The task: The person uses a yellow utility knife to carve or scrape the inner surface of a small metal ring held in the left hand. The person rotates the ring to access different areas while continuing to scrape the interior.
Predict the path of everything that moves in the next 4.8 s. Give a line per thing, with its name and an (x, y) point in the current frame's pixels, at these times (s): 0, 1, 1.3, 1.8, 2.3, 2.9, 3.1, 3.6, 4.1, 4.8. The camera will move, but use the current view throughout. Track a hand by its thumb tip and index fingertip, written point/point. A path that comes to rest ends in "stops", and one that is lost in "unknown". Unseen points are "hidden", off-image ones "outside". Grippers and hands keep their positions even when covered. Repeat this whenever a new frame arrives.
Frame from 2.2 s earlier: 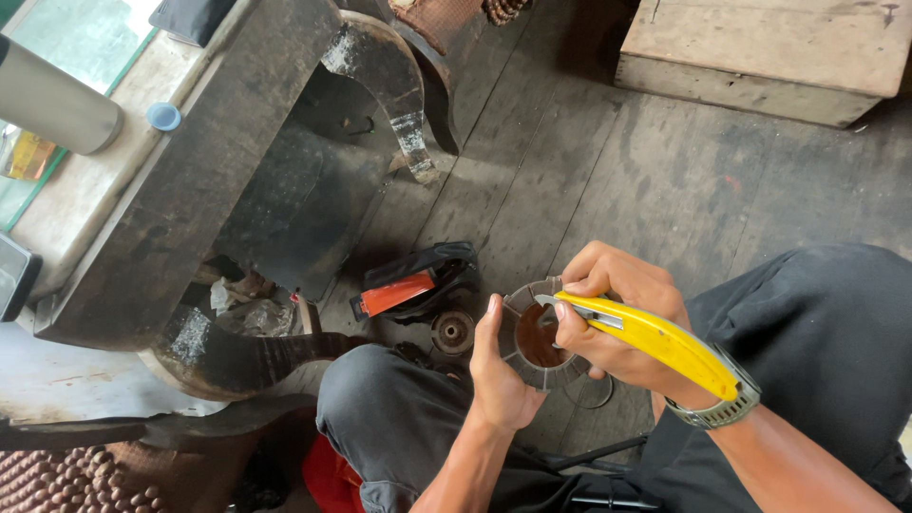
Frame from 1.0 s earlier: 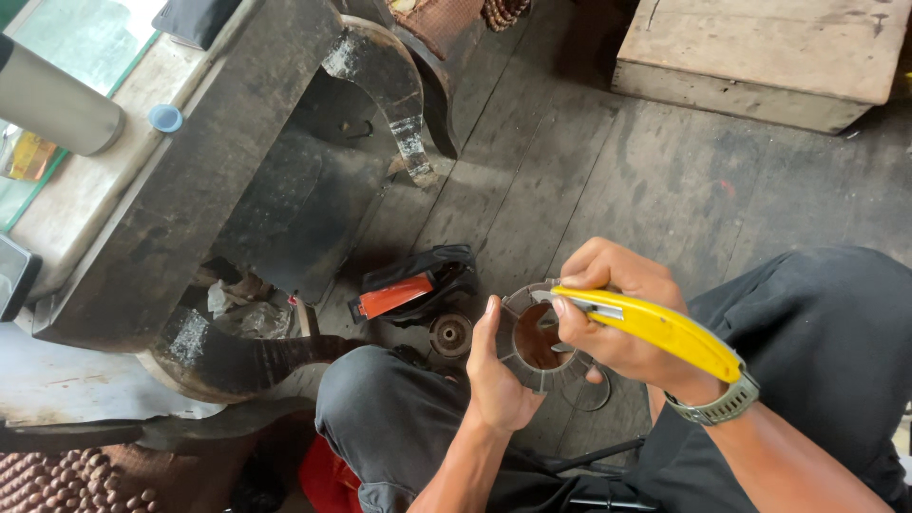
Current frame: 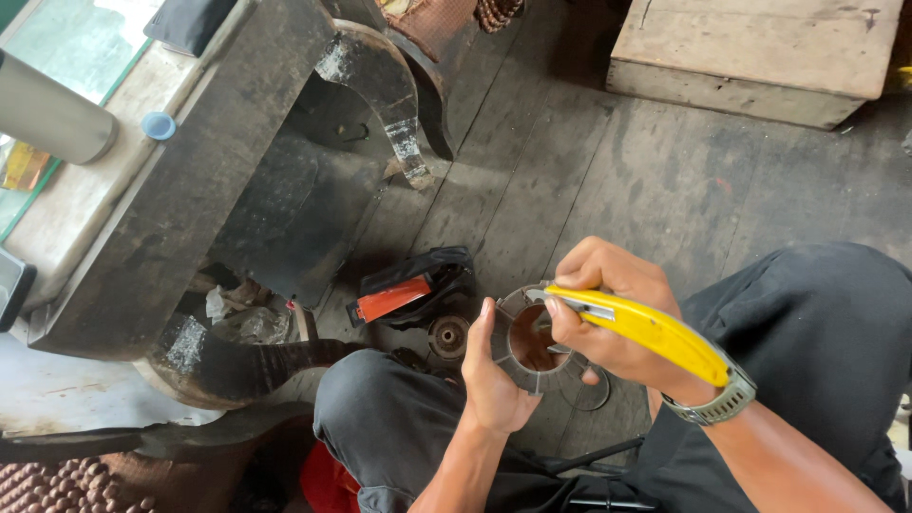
yellow utility knife: (641, 326) (637, 337) (638, 335) (637, 332) (638, 328) (688, 296) (691, 295) (644, 345) (601, 368) (580, 380)
grooved metal ring: (536, 338) (534, 339) (537, 340) (538, 340) (541, 342) (542, 344) (543, 348) (533, 331) (519, 326) (519, 327)
left hand: (488, 299)/(553, 297) (487, 300)/(553, 300) (486, 304)/(551, 301) (489, 300)/(560, 297) (494, 298)/(572, 297) (488, 299)/(583, 287) (489, 300)/(586, 297) (476, 296)/(560, 274) (464, 298)/(545, 270) (468, 299)/(540, 294)
right hand: (554, 296)/(575, 303) (551, 307)/(570, 310) (553, 305)/(571, 308) (552, 304)/(570, 307) (554, 298)/(573, 304) (589, 281)/(602, 284) (591, 278)/(604, 277) (555, 305)/(577, 292) (526, 323)/(541, 312) (520, 332)/(531, 324)

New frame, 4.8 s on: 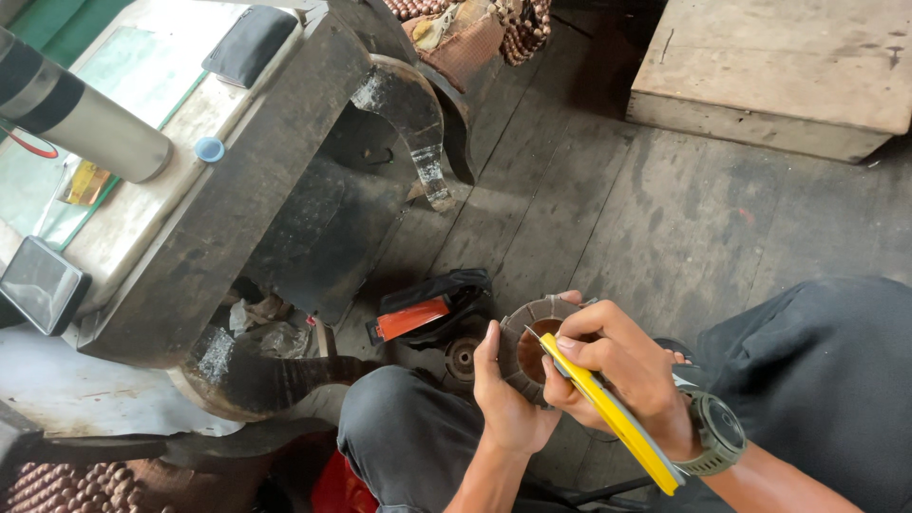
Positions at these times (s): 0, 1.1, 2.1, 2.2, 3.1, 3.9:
yellow utility knife: (608, 408) (602, 399) (636, 404) (636, 406) (617, 408) (613, 409)
left hand: (494, 322)/(566, 320) (503, 327)/(577, 305) (499, 327)/(577, 301) (497, 327)/(575, 303) (500, 327)/(577, 306) (507, 328)/(584, 308)
right hand: (548, 357)/(560, 349) (547, 347)/(563, 344) (563, 351)/(582, 344) (560, 347)/(575, 345) stops

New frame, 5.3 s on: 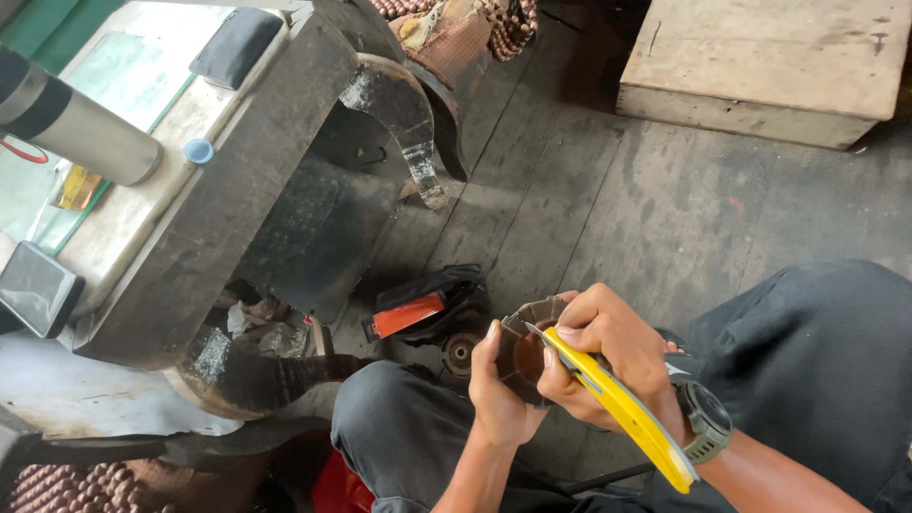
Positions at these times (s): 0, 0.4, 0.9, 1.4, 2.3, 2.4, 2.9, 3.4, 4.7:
yellow utility knife: (618, 400) (622, 398) (631, 388) (633, 385) (626, 394) (622, 396) (619, 395) (615, 393) (623, 392)
left hand: (496, 320)/(570, 298) (493, 322)/(567, 305) (496, 319)/(562, 311) (498, 319)/(558, 312) (495, 321)/(559, 319) (495, 321)/(555, 317) (499, 321)/(568, 313) (498, 322)/(566, 318) (495, 320)/(558, 314)

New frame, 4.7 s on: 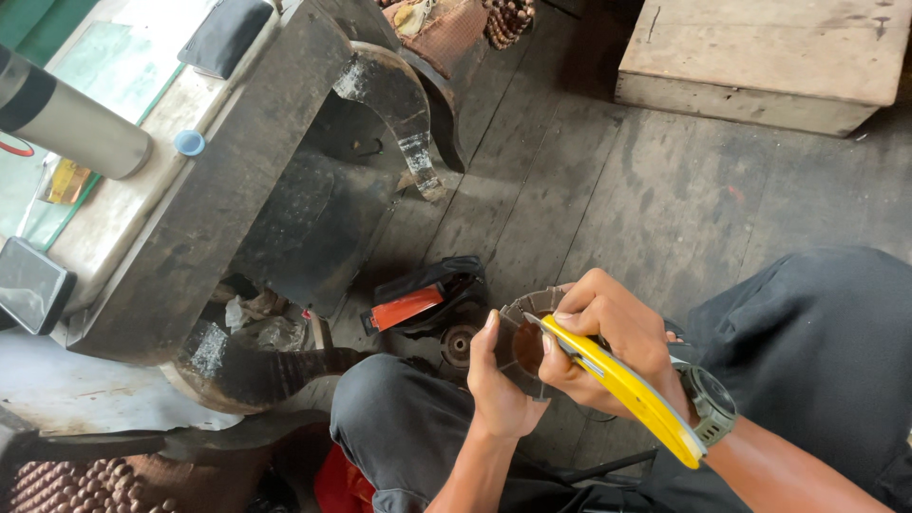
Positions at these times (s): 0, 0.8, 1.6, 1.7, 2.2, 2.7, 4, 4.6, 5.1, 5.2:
left hand: (494, 312)/(557, 305) (494, 313)/(553, 312) (496, 314)/(548, 330) (496, 316)/(551, 328) (494, 313)/(561, 310) (495, 315)/(559, 310) (497, 316)/(560, 320) (498, 315)/(564, 318) (497, 315)/(564, 313) (498, 315)/(568, 308)

